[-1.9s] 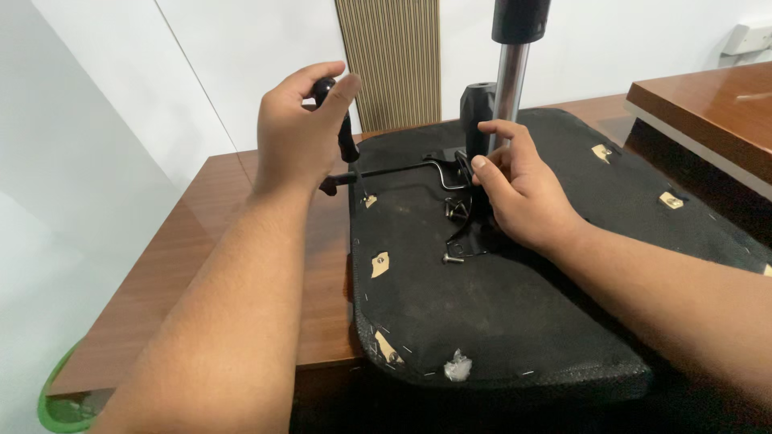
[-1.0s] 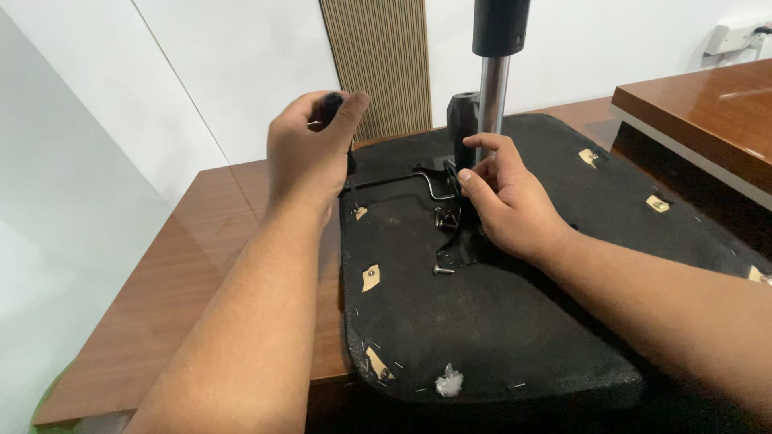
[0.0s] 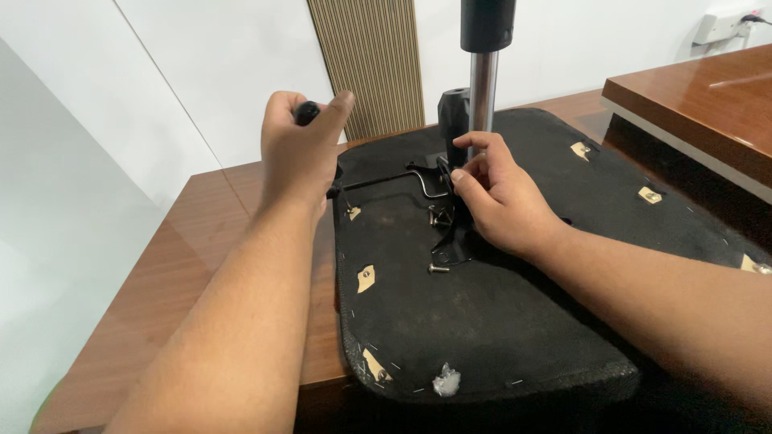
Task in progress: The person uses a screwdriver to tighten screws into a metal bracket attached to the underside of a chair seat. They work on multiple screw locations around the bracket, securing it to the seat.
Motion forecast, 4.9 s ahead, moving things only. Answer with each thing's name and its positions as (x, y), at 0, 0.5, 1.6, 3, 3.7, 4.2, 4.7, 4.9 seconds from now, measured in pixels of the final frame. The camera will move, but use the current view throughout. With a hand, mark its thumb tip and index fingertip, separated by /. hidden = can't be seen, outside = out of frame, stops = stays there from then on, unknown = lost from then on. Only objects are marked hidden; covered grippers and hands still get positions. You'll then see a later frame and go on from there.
black-handled screwdriver: (314, 124) (336, 137) (334, 151) (335, 146) (326, 152) (330, 159) (329, 147) (345, 155)
left hand: (346, 92)/(320, 113) (321, 89)/(338, 77) (342, 90)/(325, 111) (319, 86)/(343, 86) (326, 85)/(321, 93) (341, 104)/(316, 112) (315, 86)/(336, 76) (369, 100)/(341, 107)
right hand: (456, 176)/(459, 143) (454, 176)/(459, 143) (458, 174)/(463, 146) (457, 175)/(460, 147) (458, 177)/(459, 150) (460, 178)/(463, 151) (471, 162)/(481, 129) (508, 130)/(529, 113)

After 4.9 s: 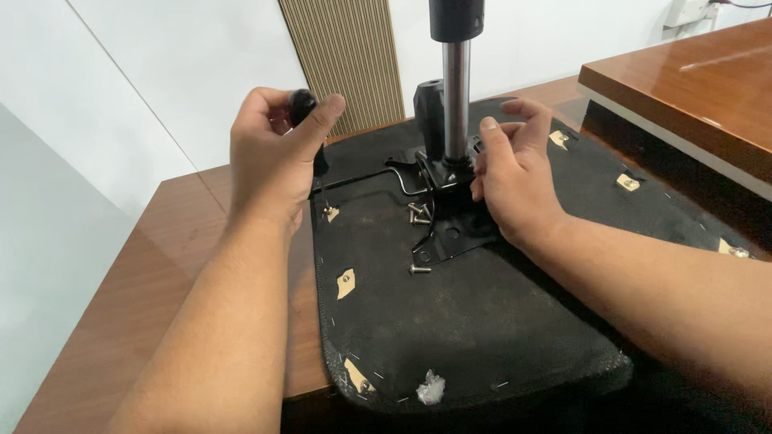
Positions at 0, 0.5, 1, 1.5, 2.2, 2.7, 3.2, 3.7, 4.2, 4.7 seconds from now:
black-handled screwdriver: (317, 154) (299, 152) (302, 149) (311, 150) (311, 147) (297, 147) (318, 150) (308, 149) (300, 144) (309, 145)
left hand: (338, 96)/(310, 104) (279, 86)/(301, 88) (327, 97)/(302, 110) (296, 102)/(319, 78) (305, 85)/(303, 77) (317, 86)/(294, 111) (320, 97)/(312, 97) (306, 84)/(299, 78) (322, 94)/(286, 105) (290, 82)/(313, 80)
right hand: (484, 122)/(504, 104) (483, 126)/(459, 148) (480, 129)/(458, 149) (478, 129)/(458, 149) (475, 131)/(457, 153) (474, 130)/(457, 152) (464, 137)/(454, 151) stops

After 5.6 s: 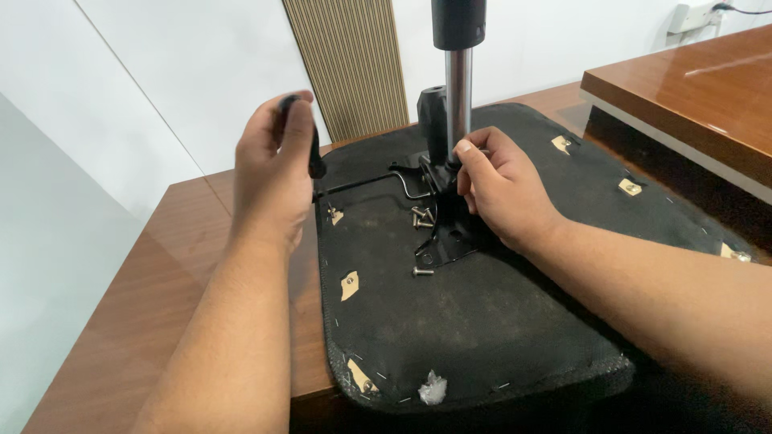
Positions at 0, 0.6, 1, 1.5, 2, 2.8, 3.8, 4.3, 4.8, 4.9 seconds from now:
black-handled screwdriver: (315, 154) (305, 151) (307, 163) (305, 150) (417, 170) (454, 163) (461, 162) stops
black metal chair bracket with gas cylinder and lever: (450, 172) (450, 171) (450, 171) (450, 171) (457, 133) (446, 167) stops
left hand: (305, 103)/(311, 103) (281, 95)/(295, 71) (320, 103)/(288, 116) (301, 98)/(305, 78) (445, 182)/(436, 147) (345, 227)/(337, 218) (333, 217)/(335, 219) (335, 204)/(335, 201) (340, 202)/(334, 214) (337, 205)/(334, 210)
right hand: (462, 144)/(456, 155) (462, 145)/(456, 152) (463, 150)/(457, 153) (462, 151)/(458, 153) (427, 200)/(426, 160) (437, 168)/(441, 165) stops

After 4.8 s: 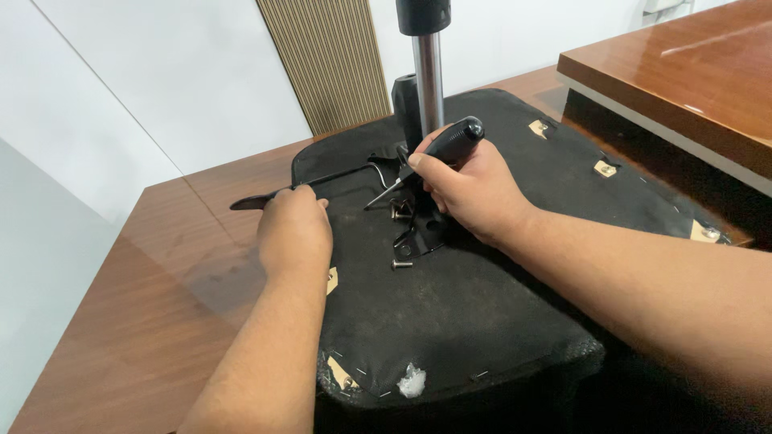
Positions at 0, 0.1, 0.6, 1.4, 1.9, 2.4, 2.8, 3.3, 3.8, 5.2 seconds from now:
left hand: (316, 202)/(311, 215) (313, 205)/(311, 210) (317, 206)/(310, 201) (307, 213)/(310, 216) (323, 210)/(309, 225) (324, 213)/(307, 208) (325, 210)/(303, 200) (310, 208)/(306, 198) (321, 204)/(300, 221) (324, 203)/(304, 217)

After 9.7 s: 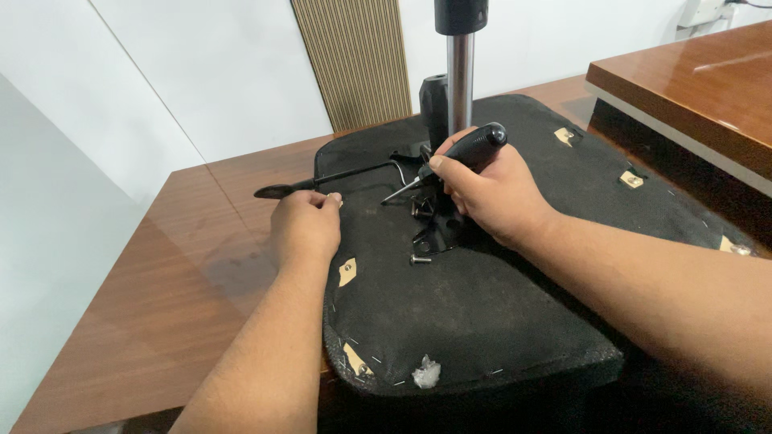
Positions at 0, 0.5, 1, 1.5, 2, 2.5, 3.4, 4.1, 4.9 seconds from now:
black-handled screwdriver: (454, 157) (453, 155) (455, 154) (454, 153) (444, 166) stops
left hand: (336, 199)/(330, 211) (338, 200)/(332, 201) (341, 200)/(326, 210) (332, 199)/(329, 199) (330, 201)/(330, 200) (330, 203)/(333, 189) (335, 199)/(322, 189) (343, 193)/(316, 198) (334, 202)/(329, 199)
right hand: (435, 164)/(439, 162) (434, 162)/(438, 159) (434, 161)/(438, 158) (433, 161)/(437, 157) (421, 183)/(428, 168) (424, 186)/(430, 175) (422, 184)/(428, 174) (423, 177)/(428, 170) (427, 177)/(431, 169)

